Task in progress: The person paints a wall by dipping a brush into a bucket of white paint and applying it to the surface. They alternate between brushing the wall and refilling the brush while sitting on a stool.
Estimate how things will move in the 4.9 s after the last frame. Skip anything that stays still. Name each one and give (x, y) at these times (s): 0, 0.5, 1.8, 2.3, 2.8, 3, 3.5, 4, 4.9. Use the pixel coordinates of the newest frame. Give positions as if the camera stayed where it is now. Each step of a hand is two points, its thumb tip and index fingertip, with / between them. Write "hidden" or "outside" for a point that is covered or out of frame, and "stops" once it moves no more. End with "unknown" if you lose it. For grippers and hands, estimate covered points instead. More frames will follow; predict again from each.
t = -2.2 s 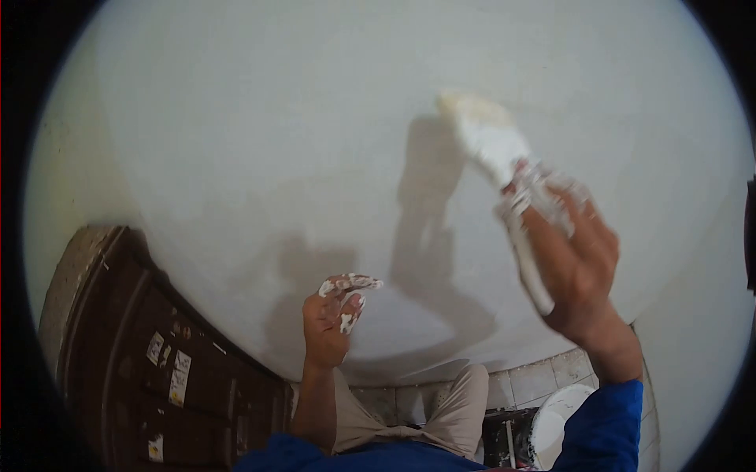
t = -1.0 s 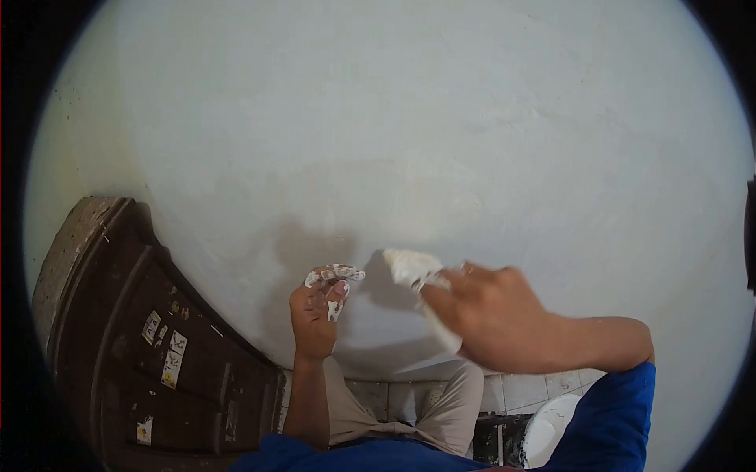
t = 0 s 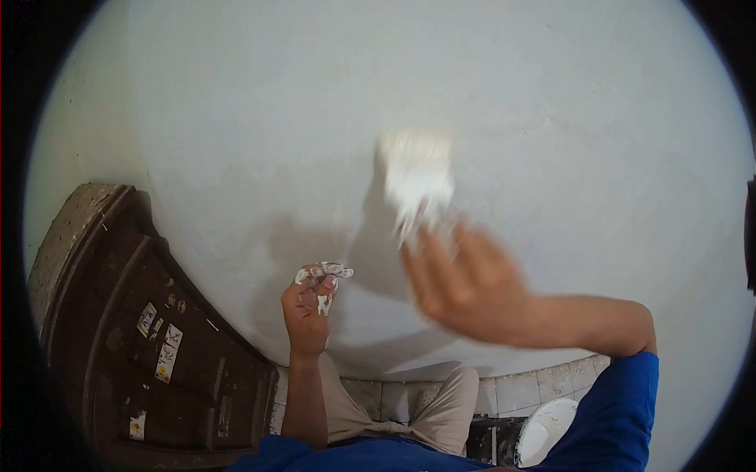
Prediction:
paint-covered wide paintbrush: (419, 195) (466, 174) (472, 318) (466, 281) (437, 293) (428, 333) (445, 337) (474, 290) (505, 364)
left hand: (328, 281)/(328, 275) (325, 293)/(326, 283) (333, 286)/(338, 277) (335, 289)/(342, 278) (336, 294)/(341, 285) (331, 295)/(335, 287) (330, 300)/(337, 292) (355, 310)/(360, 303) (388, 327)/(393, 324)
right hand: (431, 267)/(421, 241) (483, 252)/(470, 222) (493, 344)/(480, 324) (475, 324)/(469, 306) (443, 337)/(440, 320) (431, 360)/(432, 348) (451, 344)/(452, 342) (484, 308)/(485, 306) (511, 371)/(515, 372)

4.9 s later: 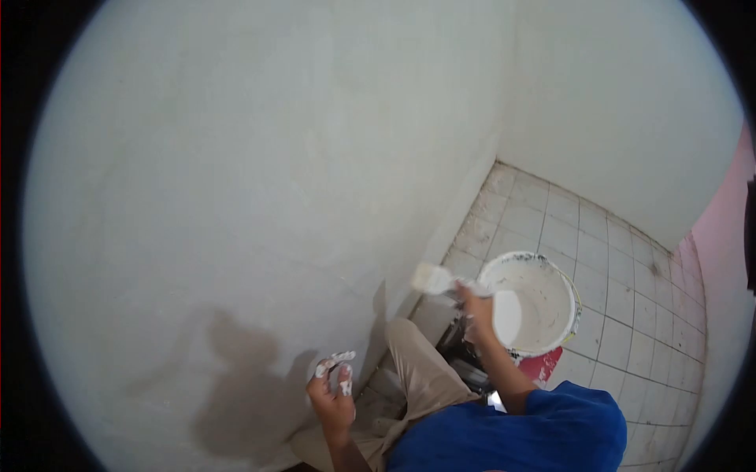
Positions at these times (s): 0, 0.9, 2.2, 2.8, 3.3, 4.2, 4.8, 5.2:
paint-covered wide paintbrush: (446, 283) (501, 308) (525, 278) (312, 244) (118, 383) (180, 428) (192, 429) (212, 407)
left hand: (342, 365)/(341, 358) (493, 363)/(487, 341) (382, 390)/(376, 375) (290, 458)/(274, 445) (263, 468)/(257, 464) outside outside outside/(262, 471)
right hand: (458, 283)/(460, 280) (501, 310)/(504, 303) (538, 289)/(529, 284) (370, 243)/(344, 229) (190, 410)/(160, 410) (203, 424)/(193, 421) (216, 432)/(201, 430) (262, 422)/(245, 421)

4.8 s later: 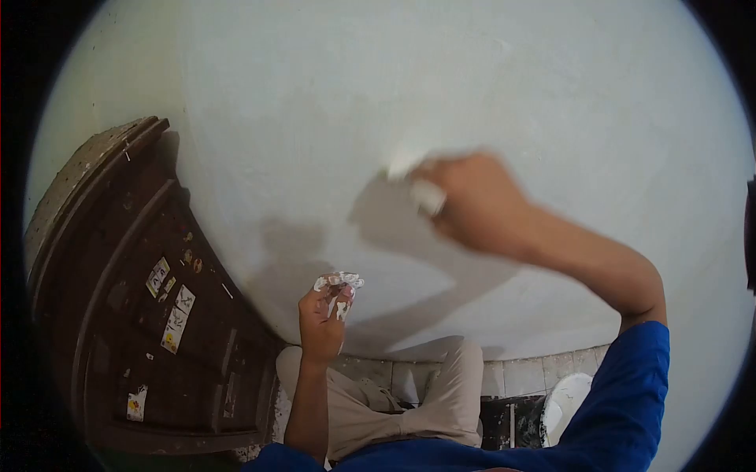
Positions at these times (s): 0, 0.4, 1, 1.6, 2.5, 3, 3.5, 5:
paint-covered wide paintbrush: (416, 182) (439, 196) (477, 216) (617, 380) (556, 424) (580, 422) (568, 414) (600, 427)
left hand: (347, 291)/(347, 283) (351, 293)/(350, 282) (380, 307)/(383, 294) (474, 338)/(478, 332) (548, 431)/(553, 418) (548, 433)/(553, 421) (540, 437)/(544, 428) (522, 442)/(538, 420)
right hand: (432, 204)/(420, 191) (451, 245)/(445, 230) (489, 269)/(487, 256) (616, 390)/(618, 384) (556, 428)/(557, 423) (584, 423)/(583, 423) (568, 417)/(569, 417) (595, 446)/(608, 433)

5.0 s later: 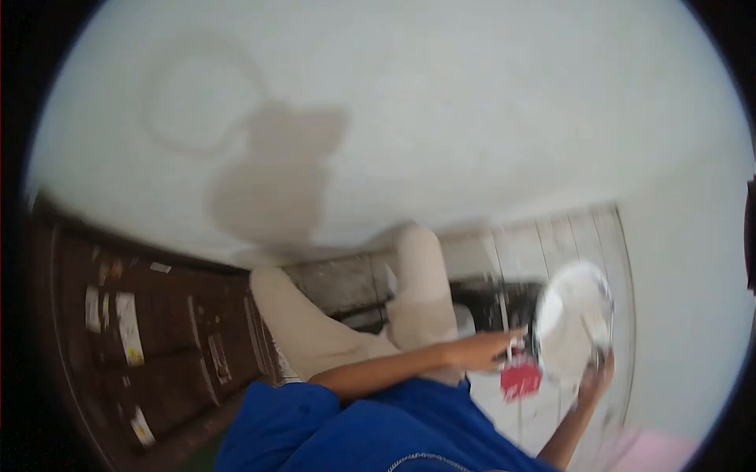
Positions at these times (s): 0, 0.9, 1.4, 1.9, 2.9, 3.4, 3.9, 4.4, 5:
paint-covered wide paintbrush: (599, 337) hidden hidden hidden hidden (69, 192) (100, 168) (67, 142) (79, 198)
left hand: (509, 365)/(526, 335) (208, 282)/(191, 254) (205, 280)/(195, 254) (204, 280)/(198, 259) (204, 277)/(198, 259) (192, 280)/(188, 261) (193, 284)/(190, 268) (184, 290)/(180, 273) (172, 295)/(167, 281)

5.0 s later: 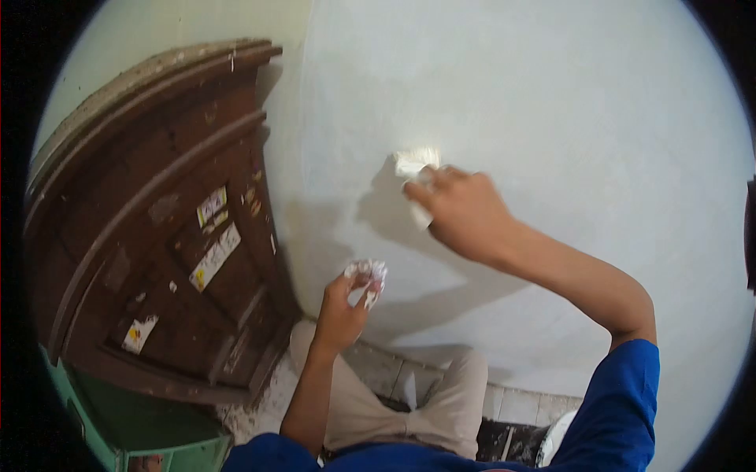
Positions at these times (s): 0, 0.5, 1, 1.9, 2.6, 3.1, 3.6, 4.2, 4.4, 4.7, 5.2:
paint-covered wide paintbrush: (417, 177) (599, 380) (572, 453) (590, 451) (595, 154) (461, 25) (462, 9) outside (362, 108) (375, 6) (355, 77)
left hand: (376, 286)/(375, 274) (484, 342)/(483, 330) (548, 452)/(558, 440) (536, 334)/(548, 323) (362, 74)/(369, 32) (363, 83)/(368, 43) (346, 65)/(352, 28) (285, 66)/(291, 40) (275, 71)/(284, 45) (259, 64)/(294, 42) (270, 69)/(295, 46)
right hand: (433, 206)/(419, 189) (603, 391)/(606, 388) (573, 453)/(574, 453) (595, 466)/(592, 458) (601, 191)/(613, 166) (476, 78)/(456, 48) (451, 21)/(441, 10) (400, 1)/outside (372, 125)/(358, 117) (371, 24)/(366, 18) (359, 84)/(351, 80)

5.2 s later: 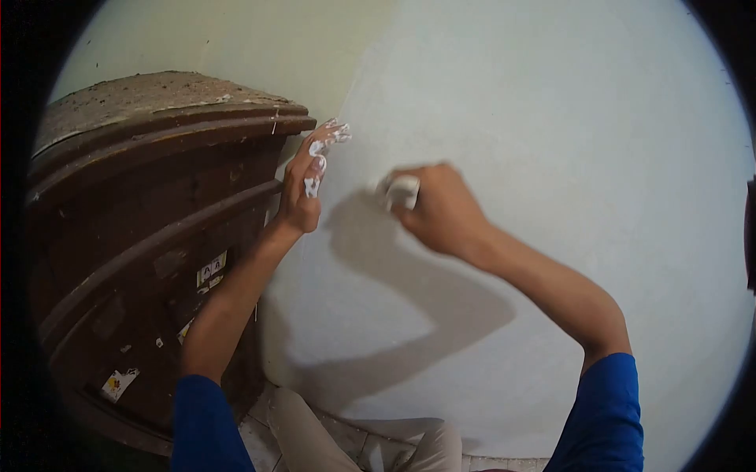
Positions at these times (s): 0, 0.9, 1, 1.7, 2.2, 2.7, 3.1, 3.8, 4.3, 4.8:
paint-covered wide paintbrush: (399, 191) (373, 151) (358, 185) (367, 99) (424, 224) (492, 327) (564, 430) outside outside outside
left hand: (315, 159)/(338, 136) (282, 191)/(294, 160) (279, 193)/(293, 163) (265, 207)/(281, 176) (281, 293)/(294, 265) (355, 371)/(358, 359) (410, 398)/(411, 385) (506, 463)/(509, 455) outside (514, 467)/(518, 458)
right hand: (403, 200)/(394, 192) (365, 191)/(363, 178) (355, 202)/(354, 191) (367, 119)/(364, 112) (430, 254)/(429, 239) (494, 347)/(497, 338) (565, 431)/(563, 431) outside outside outside

